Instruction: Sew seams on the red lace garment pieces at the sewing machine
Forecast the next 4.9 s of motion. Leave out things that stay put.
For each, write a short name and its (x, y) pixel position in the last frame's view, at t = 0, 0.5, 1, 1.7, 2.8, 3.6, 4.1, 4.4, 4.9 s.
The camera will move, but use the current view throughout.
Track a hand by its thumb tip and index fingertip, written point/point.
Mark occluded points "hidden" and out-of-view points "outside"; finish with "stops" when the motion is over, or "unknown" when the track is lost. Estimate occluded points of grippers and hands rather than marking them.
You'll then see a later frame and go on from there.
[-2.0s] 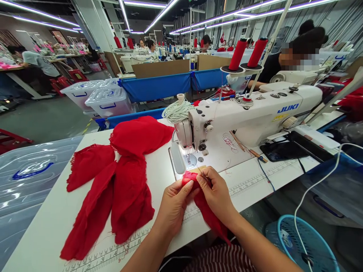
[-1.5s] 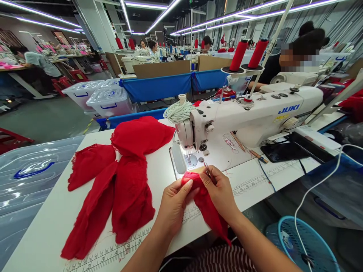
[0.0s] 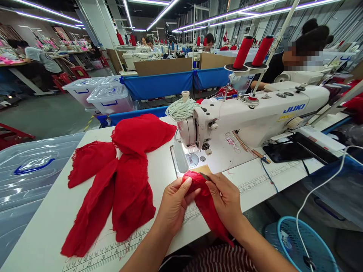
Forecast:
red lace garment piece: (208, 208) (211, 209) (210, 216) (205, 238) (93, 97) (138, 132) (152, 131) (149, 131) (149, 131)
red lace garment piece: (92, 210) (92, 210) (92, 210) (92, 210) (92, 210) (92, 210) (92, 210) (92, 210) (75, 198)
red-handled thread snips: (209, 180) (225, 172) (231, 169) stops
left hand: (194, 179)/(196, 178) (198, 183)/(202, 183) (199, 185)/(205, 189) (180, 221)/(191, 216) (74, 95)/(78, 88) (124, 132)/(112, 118) (152, 138)/(148, 123) (115, 134)/(116, 130) (60, 185)/(61, 191)
right hand: (210, 181)/(202, 174) (223, 175)/(218, 168) (219, 175)/(218, 185) (208, 234)/(209, 232) (174, 204)/(176, 206) (174, 205)/(174, 208) (172, 201)/(175, 203) (168, 200)/(175, 204) (167, 204)/(176, 208)

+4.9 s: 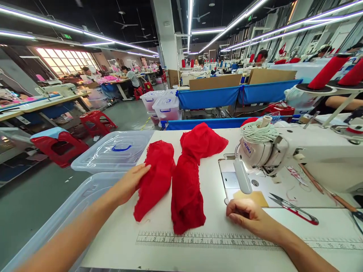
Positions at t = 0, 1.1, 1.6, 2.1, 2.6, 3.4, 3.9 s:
red lace garment piece: (154, 179) (232, 244) (254, 241) (262, 246) (274, 218) (243, 201) (244, 201)
left hand: (155, 167)/(155, 172) (234, 209)/(238, 205) (182, 178)/(185, 173) (269, 222)/(265, 219) (246, 188)/(252, 192) (243, 186)/(236, 183) (243, 185)/(234, 186)
right hand: (228, 214)/(231, 222) (276, 218)/(270, 219) (268, 220)/(261, 217) (276, 226)/(268, 221) (302, 207)/(292, 199) (267, 195)/(254, 185) (268, 200)/(257, 193)

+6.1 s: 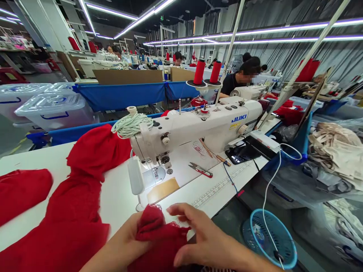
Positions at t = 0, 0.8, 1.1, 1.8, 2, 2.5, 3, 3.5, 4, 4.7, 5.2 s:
red lace garment piece: (159, 242) (160, 218) (160, 217) (163, 214) (164, 214) (167, 217) (170, 238) (152, 236) (153, 236) (148, 242) (144, 245)
red-handled thread snips: (200, 169) (200, 169) (200, 169) (200, 169) (200, 169) (200, 169) (200, 169) (200, 169) (200, 171) (160, 201) (156, 204)
left hand: (165, 234)/(164, 229) (140, 197)/(146, 199) (125, 188)/(151, 196) (148, 202)/(154, 200) (145, 197)/(147, 208) (142, 201)/(143, 212) (153, 220)/(155, 202) (143, 204)/(135, 217) (147, 200)/(137, 213) (147, 202)/(141, 215) (147, 206)/(147, 214)
right hand: (170, 261)/(168, 212) (176, 186)/(172, 187) (169, 195)/(170, 188) (173, 189)/(175, 185) (174, 189)/(177, 185) (176, 198)/(176, 188) (160, 200)/(160, 199) (166, 194)/(169, 198) (201, 172)/(200, 170) (161, 203)/(162, 194) (156, 208)/(157, 200)

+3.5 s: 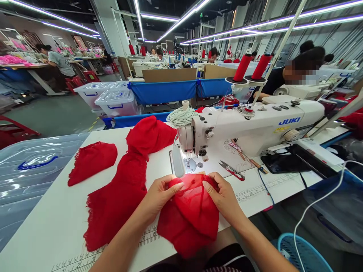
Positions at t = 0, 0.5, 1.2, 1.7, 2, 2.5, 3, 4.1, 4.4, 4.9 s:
red lace garment piece: (190, 212) (190, 213) (186, 215) stops
red-handled thread snips: (232, 171) (232, 170) (196, 186) (193, 187) (193, 187) (193, 187) (193, 187) (204, 182) (206, 182) (203, 189)
left hand: (185, 184)/(177, 193) (186, 182)/(177, 190) (186, 184)/(180, 193) (187, 186)/(186, 193) (187, 185)/(187, 191) (186, 186)/(187, 188) (187, 185)/(190, 185) (191, 190)/(190, 184) (191, 187)/(191, 190) (192, 186)/(192, 188)
right hand: (203, 182)/(204, 185) (232, 171)/(231, 169) (198, 188)/(197, 181) (194, 190)/(193, 184) (195, 190)/(194, 184) (195, 191)/(193, 184) (195, 192)/(193, 184) (197, 186)/(199, 184) (201, 186)/(202, 179) (203, 190)/(201, 186)

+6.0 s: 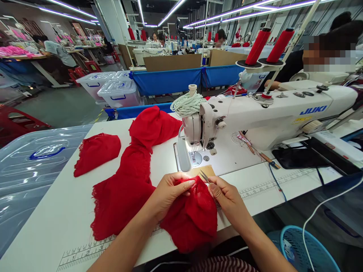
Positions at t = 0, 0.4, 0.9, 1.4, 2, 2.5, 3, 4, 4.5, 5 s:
red lace garment piece: (191, 213) (190, 213) (190, 213) (192, 213) (191, 213) (191, 213) (193, 208) (201, 231) (205, 233) (208, 260)
red-handled thread snips: (209, 184) (208, 184) (219, 183) (220, 177) (219, 179) (207, 183) (209, 183) (234, 185) (257, 176) (257, 176)
left hand: (198, 182)/(195, 187) (198, 182)/(198, 187) (198, 183)/(199, 184) (200, 185)/(199, 187) (198, 183)/(198, 186) (197, 178)/(197, 185) (188, 174)/(184, 177) (198, 201)/(194, 207) (199, 200)/(206, 204) (207, 232)/(220, 244)
right hand: (209, 182)/(203, 189) (208, 184)/(201, 188) (206, 183)/(205, 182) (210, 175)/(213, 186) (215, 184)/(211, 176) (211, 186)/(206, 179) (198, 184)/(201, 193) (227, 186)/(224, 181) (215, 203)/(204, 198) (239, 197)/(227, 187)

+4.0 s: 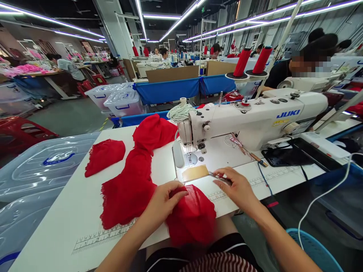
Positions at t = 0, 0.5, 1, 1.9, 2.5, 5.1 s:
red lace garment piece: (192, 215) (195, 216) (193, 230) (197, 212) (195, 215) (204, 193)
red-handled thread snips: (221, 178) (238, 170) stops
left hand: (190, 191)/(187, 197) (190, 189)/(197, 194) (193, 210)/(204, 220) (186, 182)/(183, 190) (190, 187)/(189, 191) (187, 166)/(185, 169)
right hand: (216, 180)/(214, 177) (202, 191)/(195, 189) (222, 186)/(214, 180) (203, 181)/(205, 184) (192, 189)/(198, 191) (236, 142)/(235, 144)

